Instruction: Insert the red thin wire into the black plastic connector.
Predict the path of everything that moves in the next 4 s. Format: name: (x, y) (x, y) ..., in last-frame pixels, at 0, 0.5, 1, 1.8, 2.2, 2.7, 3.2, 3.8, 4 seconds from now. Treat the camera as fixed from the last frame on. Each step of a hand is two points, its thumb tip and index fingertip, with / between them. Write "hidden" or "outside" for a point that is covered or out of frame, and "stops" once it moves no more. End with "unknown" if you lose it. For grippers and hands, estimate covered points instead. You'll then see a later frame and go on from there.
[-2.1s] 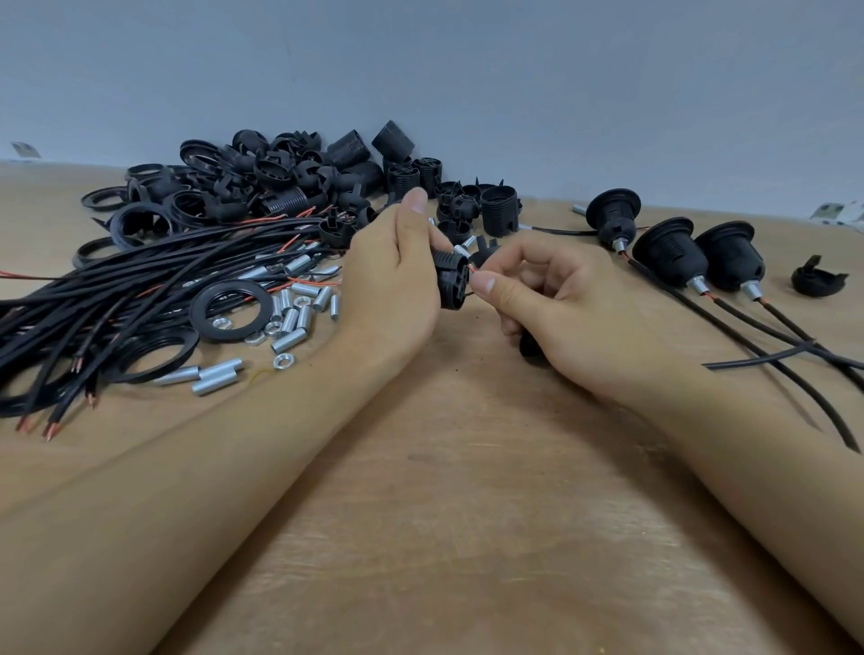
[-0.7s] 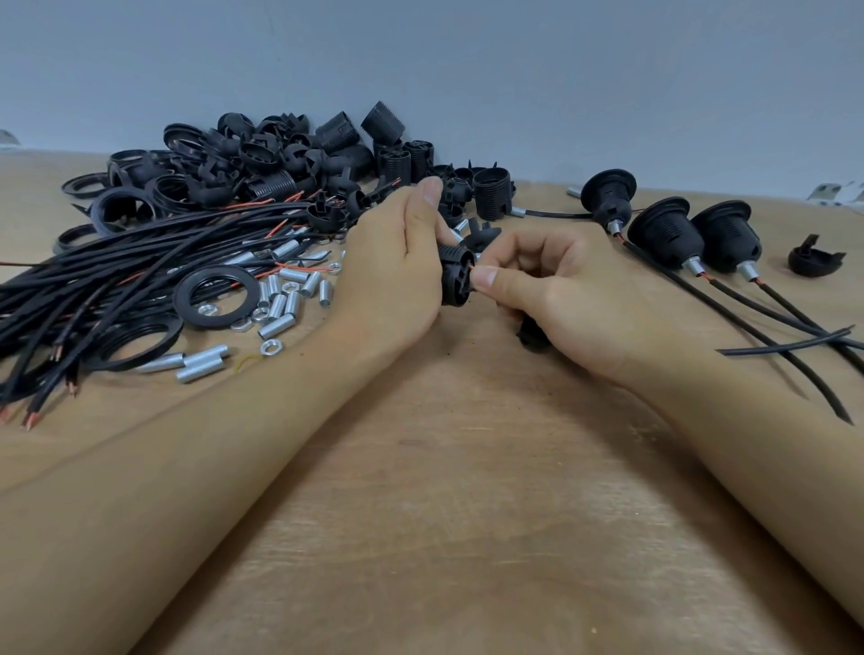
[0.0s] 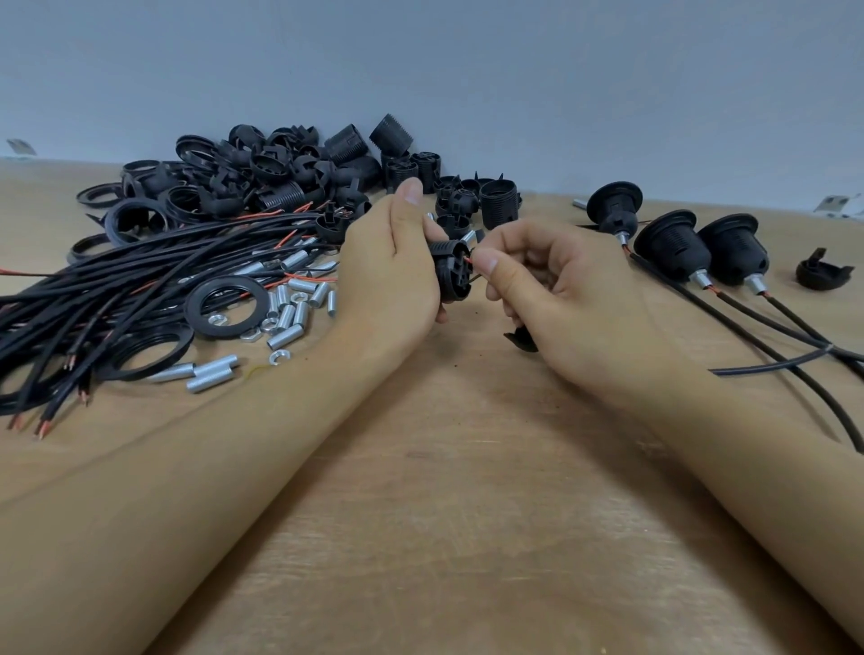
black threaded socket shell: (450, 269) (453, 269) (452, 279) (452, 285) (449, 282) (448, 280) (454, 285) stops
black cable with red wire: (763, 367) (761, 370) (778, 384) (808, 388) (840, 405) (838, 406) (823, 403) (669, 394) (666, 392)
black socket cap with metal stem: (522, 339) (522, 339) (522, 339) (522, 339) (522, 339) (522, 339) (522, 339) (551, 346) (533, 320)
left hand: (403, 178)/(434, 242) (408, 171)/(440, 237) (421, 182)/(443, 247) (427, 185)/(446, 250) (423, 191)/(443, 253) (420, 189)/(443, 250) (424, 194)/(441, 252) (420, 190)/(442, 256) (426, 188)/(449, 253)
right hand: (477, 254)/(473, 266) (474, 252)/(470, 264) (468, 267)/(472, 269) (469, 278)/(472, 284) (464, 276)/(473, 279) (469, 280)/(473, 281) (468, 276)/(468, 281) (541, 375)/(527, 330) (515, 334)/(507, 315)

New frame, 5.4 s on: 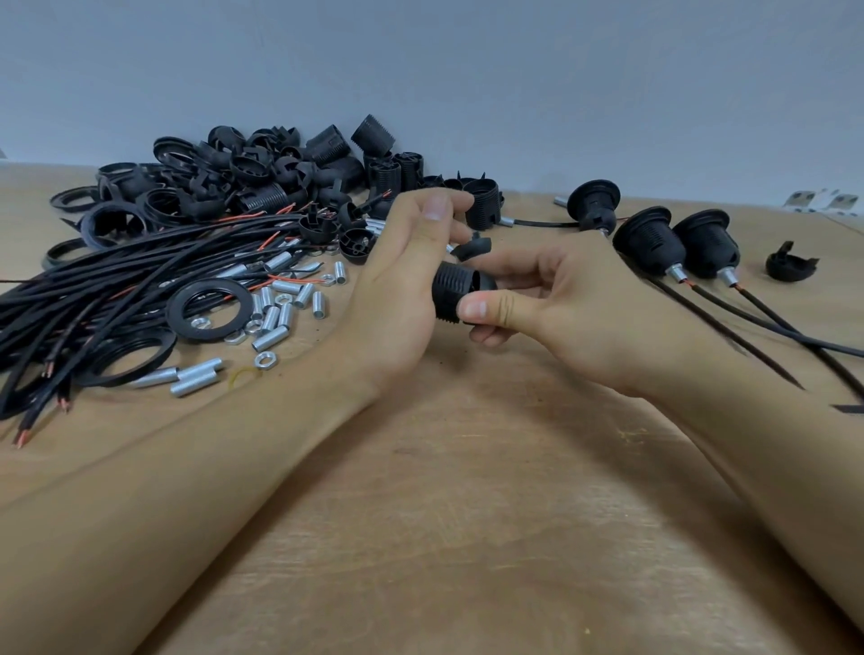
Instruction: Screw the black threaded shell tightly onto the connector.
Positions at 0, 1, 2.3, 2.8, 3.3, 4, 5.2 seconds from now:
black threaded socket shell: (452, 290) (450, 293) (429, 320) (454, 281) (435, 282) (453, 287) (443, 282)
black cable with red wire: (848, 408) (557, 352) hidden (656, 408) (638, 403) (627, 395) (529, 312)
black socket cap with metal stem: (483, 286) (494, 293) (470, 323) (485, 286) (481, 277) (489, 285) (484, 291)
left hand: (439, 199)/(482, 204) (406, 174)/(493, 204) (423, 215)/(496, 244) (453, 217)/(426, 276) (419, 242)/(432, 290) (434, 233)/(426, 281) (412, 207)/(407, 231)
right hand: (461, 306)/(451, 285) (478, 300)/(462, 285) (460, 352)/(449, 346) (447, 310)/(458, 284) (464, 305)/(489, 294) (456, 305)/(475, 299) (451, 312)/(468, 281)

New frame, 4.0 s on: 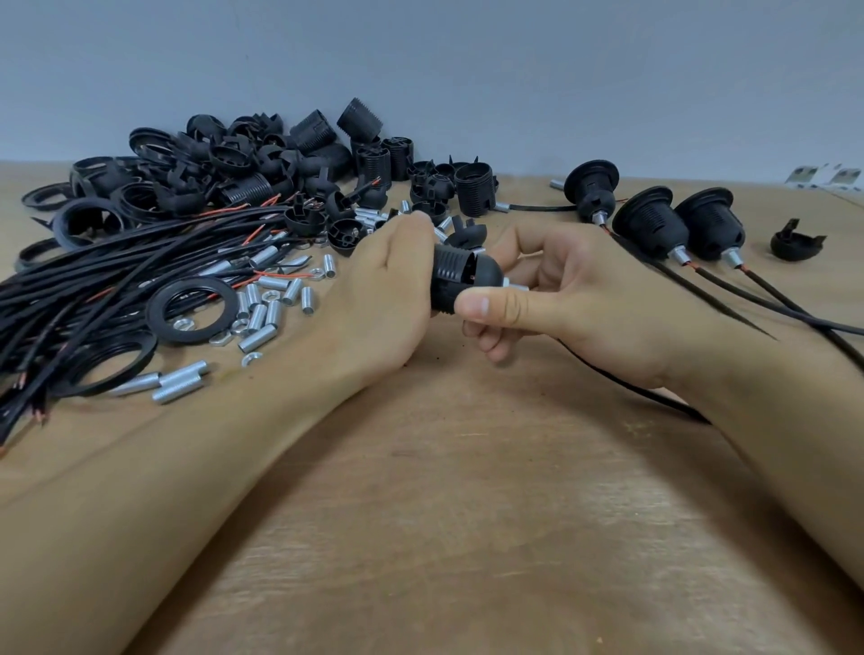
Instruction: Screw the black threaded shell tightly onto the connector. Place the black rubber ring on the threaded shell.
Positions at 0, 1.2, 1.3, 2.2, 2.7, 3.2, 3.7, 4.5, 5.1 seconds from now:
black threaded socket shell: (448, 278) (434, 271) (428, 262) (392, 292) (398, 296) (403, 298) (409, 300) (441, 231) (484, 179)
black cable with red wire: (635, 388) (526, 300) (522, 294) (492, 311) (487, 321) (490, 325) (499, 326) (525, 278) (568, 241)
black socket cap with metal stem: (486, 275) (481, 282) (478, 274) (449, 303) (457, 303) (460, 304) (461, 305) (486, 247) (523, 207)
black ring: (89, 223) (89, 223) (89, 223) (89, 223) (89, 223) hidden hidden (421, 215) (415, 211)
left hand: (426, 221)/(419, 272) (402, 194)/(397, 220) (365, 177)/(360, 200) (357, 223)/(345, 199) (216, 215)/(172, 165) (155, 242)/(129, 226) (139, 221)/(85, 207) (409, 193)/(427, 196) (393, 171)/(396, 206)
right hand: (451, 298)/(471, 290) (447, 305)/(463, 271) (443, 299)/(443, 262) (424, 332)/(415, 289) (428, 327)/(418, 286) (429, 326)/(422, 284) (430, 328)/(422, 282) (456, 267)/(453, 217) (490, 222)/(502, 164)

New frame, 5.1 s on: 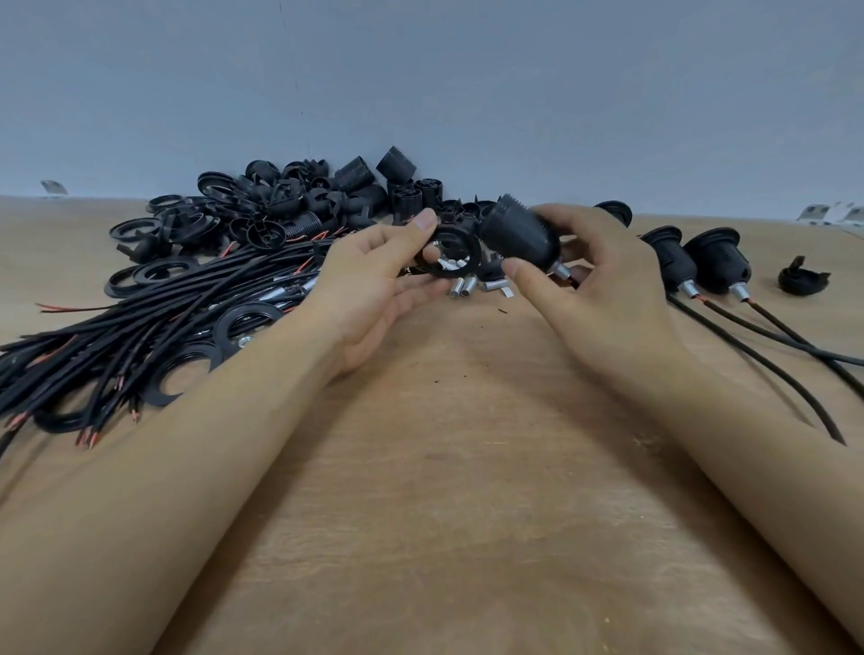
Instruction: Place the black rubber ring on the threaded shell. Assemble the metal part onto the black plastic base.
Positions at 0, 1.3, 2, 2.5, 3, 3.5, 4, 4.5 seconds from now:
black threaded socket shell: (509, 228) (479, 285) (484, 277) (500, 281) (709, 222) (658, 260) stops
black cable with red wire: (575, 284) hidden hidden (565, 308) outside (796, 385) stops
black socket cap with metal stem: (541, 249) (515, 295) (520, 286) (530, 288) (602, 283) (677, 277) stops
black ring: (450, 251) (456, 278) (467, 269) (478, 277) (706, 205) (649, 246) stops
left hand: (430, 216)/(431, 244) (419, 232)/(451, 214) (423, 192)/(463, 208) (449, 214)/(474, 218) (457, 285)/(468, 283) (394, 284)/(404, 276) (373, 283)/(400, 267) (357, 274)/(365, 272)
right hand: (512, 260)/(524, 211) (481, 320)/(485, 269) (493, 303)/(487, 261) (503, 304)/(490, 258) (693, 262)/(720, 236) (494, 296)/(478, 251) (519, 291)/(502, 275) (444, 331)/(430, 305)

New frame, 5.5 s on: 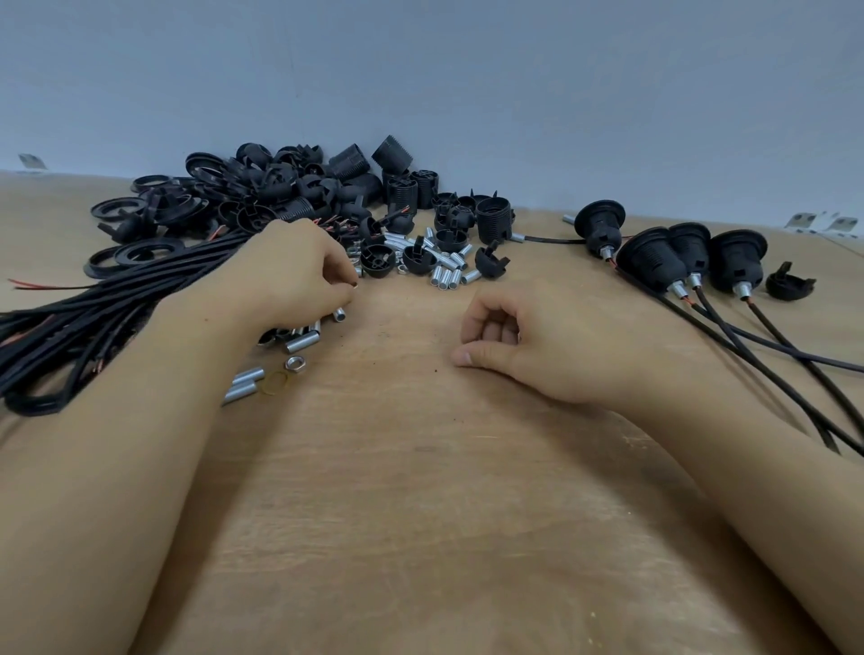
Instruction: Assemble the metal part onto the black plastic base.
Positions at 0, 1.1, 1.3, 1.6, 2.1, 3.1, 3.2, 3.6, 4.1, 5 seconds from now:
threaded metal tube: hidden (474, 314) (481, 289) (487, 261) (484, 271) stops
left hand: (348, 285)/(359, 284) (365, 280)/(377, 274) (381, 249)/(393, 248) (471, 263)/(484, 261) (467, 266)/(485, 264) (468, 266)/(482, 260) (469, 262)/(484, 264) (470, 275)/(475, 259) (427, 251)/(449, 218) (433, 230)/(459, 210)
right hand: (452, 352)/(464, 344) (473, 316)/(473, 309) (483, 291)/(482, 286) (493, 261)/(493, 253) (493, 269)/(485, 263) (491, 273)/(488, 266) (490, 271)/(486, 258) (487, 268)/(484, 261) (492, 273)/(488, 267) (496, 266)/(487, 277)

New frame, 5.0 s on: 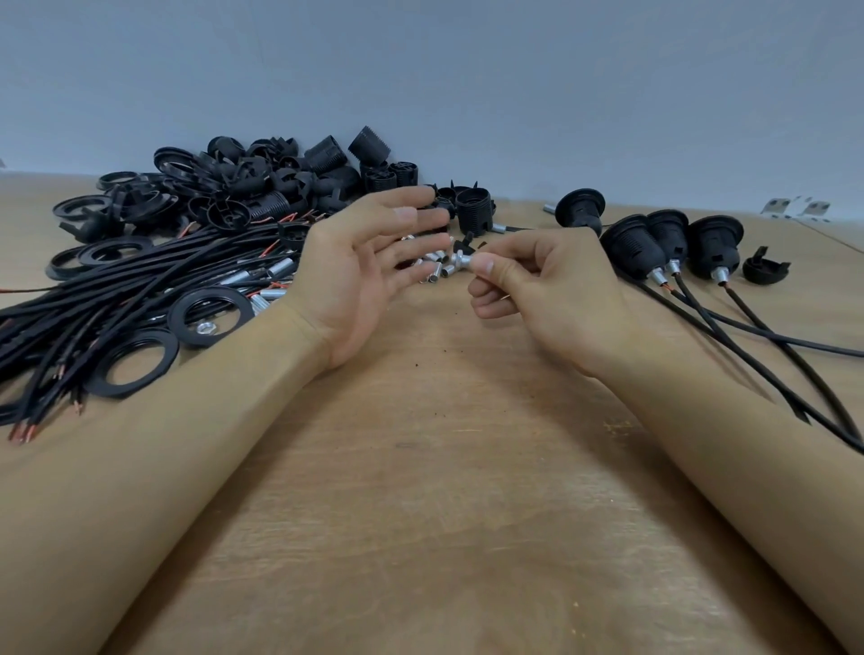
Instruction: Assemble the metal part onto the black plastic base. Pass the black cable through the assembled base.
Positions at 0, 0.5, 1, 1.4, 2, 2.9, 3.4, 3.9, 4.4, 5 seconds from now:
threaded metal tube: (464, 261) (458, 269) (467, 264) (464, 269) (482, 234) (472, 244) (488, 247) (488, 258) (485, 255) (494, 255)
small metal nut: (459, 261) (463, 269) (472, 264) (470, 269) (475, 236) (468, 244) (478, 249) (484, 258) (483, 255) (491, 255)
black plastic base cap: hidden hidden hidden (359, 248) (452, 241) (448, 247) (459, 250) (464, 259) (467, 257) (472, 257)
left hand: (408, 221)/(435, 200) (367, 187)/(402, 193) (398, 239)/(409, 234) (364, 258)/(368, 210) (449, 236)/(453, 212) (436, 242)/(450, 218) (443, 243)/(460, 221) (451, 255)/(465, 231) (460, 266)/(465, 230) (250, 254)/(226, 238)
right hand: (475, 256)/(466, 268) (473, 264)/(467, 277) (482, 261)/(473, 273) (478, 266)/(472, 277) (484, 235)/(483, 218) (481, 228)/(483, 253) (499, 203)/(496, 289) (488, 224)/(504, 291) (488, 227)/(508, 285) (499, 227)/(503, 287)

